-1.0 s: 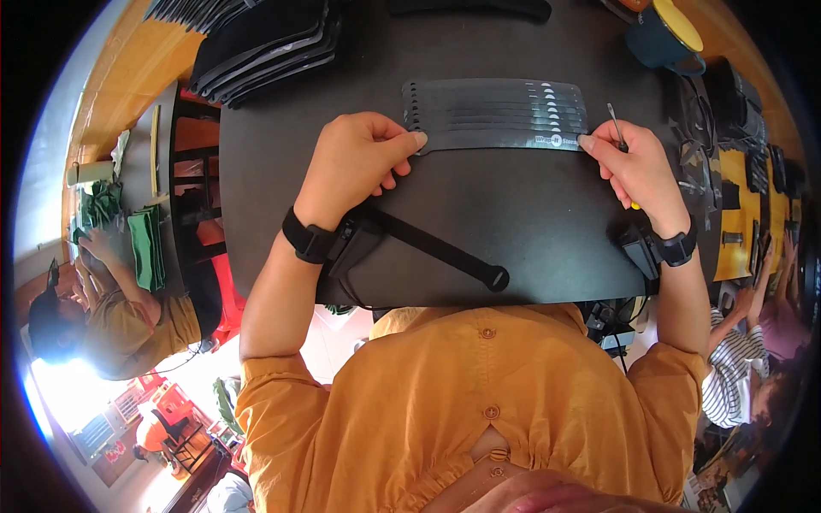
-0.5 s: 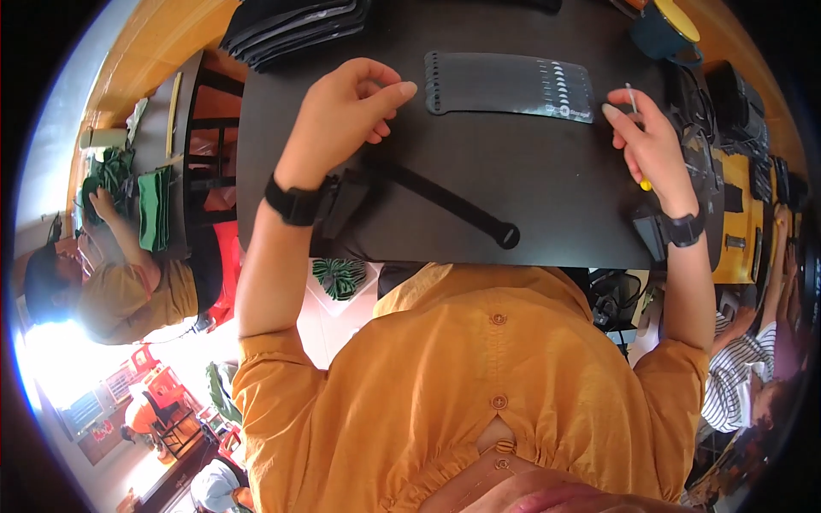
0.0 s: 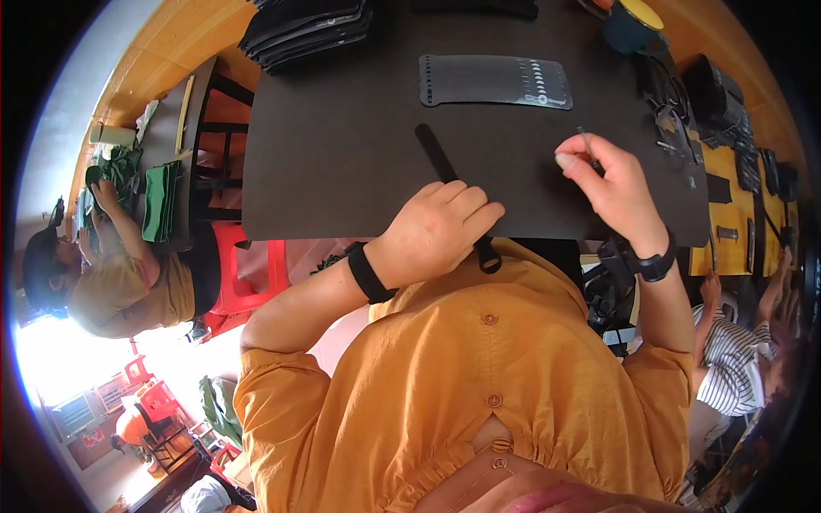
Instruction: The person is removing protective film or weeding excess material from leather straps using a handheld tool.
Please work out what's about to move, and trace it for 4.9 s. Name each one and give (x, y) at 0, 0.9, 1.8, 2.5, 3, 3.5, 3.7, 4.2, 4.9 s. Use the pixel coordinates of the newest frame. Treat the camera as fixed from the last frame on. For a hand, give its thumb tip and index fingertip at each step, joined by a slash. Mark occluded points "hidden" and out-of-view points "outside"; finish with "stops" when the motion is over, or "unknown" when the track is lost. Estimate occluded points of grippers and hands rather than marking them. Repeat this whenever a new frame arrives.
black strap with white logo: (459, 196) (501, 165) (497, 111) (499, 114) (495, 110) (496, 110) (494, 109) (495, 104) hidden
small yellow-and-black screwdriver tool: (595, 163) (589, 170) (607, 115) (609, 117) (601, 114) (601, 113) (600, 110) (598, 85) (566, 59)
left hand: (472, 238)/(495, 213) (445, 148)/(449, 148) (431, 109)/(419, 116) (433, 112)/(419, 118) (427, 109)/(413, 117) (429, 109)/(414, 116) (424, 108)/(406, 108) (434, 80)/(416, 67) (526, 62)/(504, 54)
right hand: (565, 158)/(565, 154) (561, 185)/(560, 176) (578, 114)/(584, 127) (574, 114)/(582, 125) (570, 112)/(578, 124) (569, 112)/(582, 122) (568, 111)/(581, 115) (570, 85)/(574, 82) (551, 64)/(553, 64)

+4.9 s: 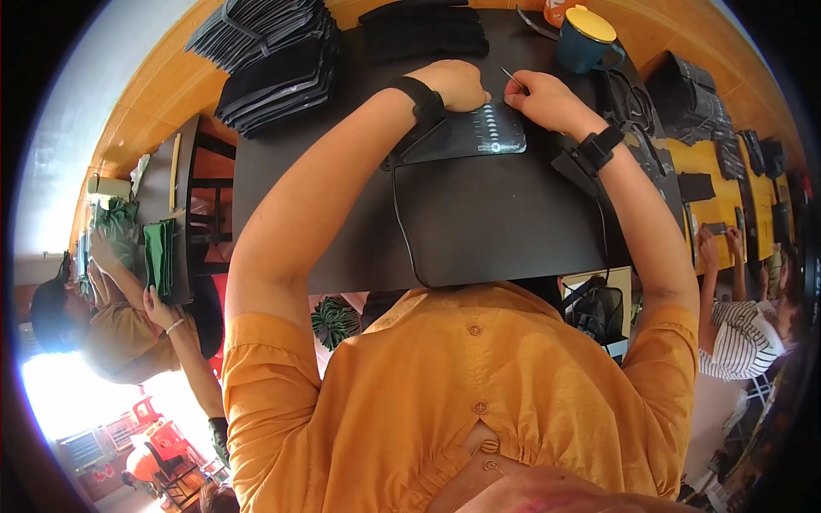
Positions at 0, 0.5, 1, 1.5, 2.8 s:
fanned stack of black straps: (459, 131) (459, 131) (467, 136) (464, 133) (377, 90)
small yellow-and-black screwdriver tool: (525, 90) (530, 90) (526, 98) (535, 114) (553, 36)
left hand: (486, 99)/(466, 92) (499, 125)/(484, 106) (500, 126)/(483, 114) (480, 136)/(476, 120) (348, 104)/(383, 96)
right hand: (510, 97)/(514, 96) (512, 97)/(509, 98) (512, 104)/(503, 100) (505, 118)/(505, 116) (470, 27)/(491, 41)

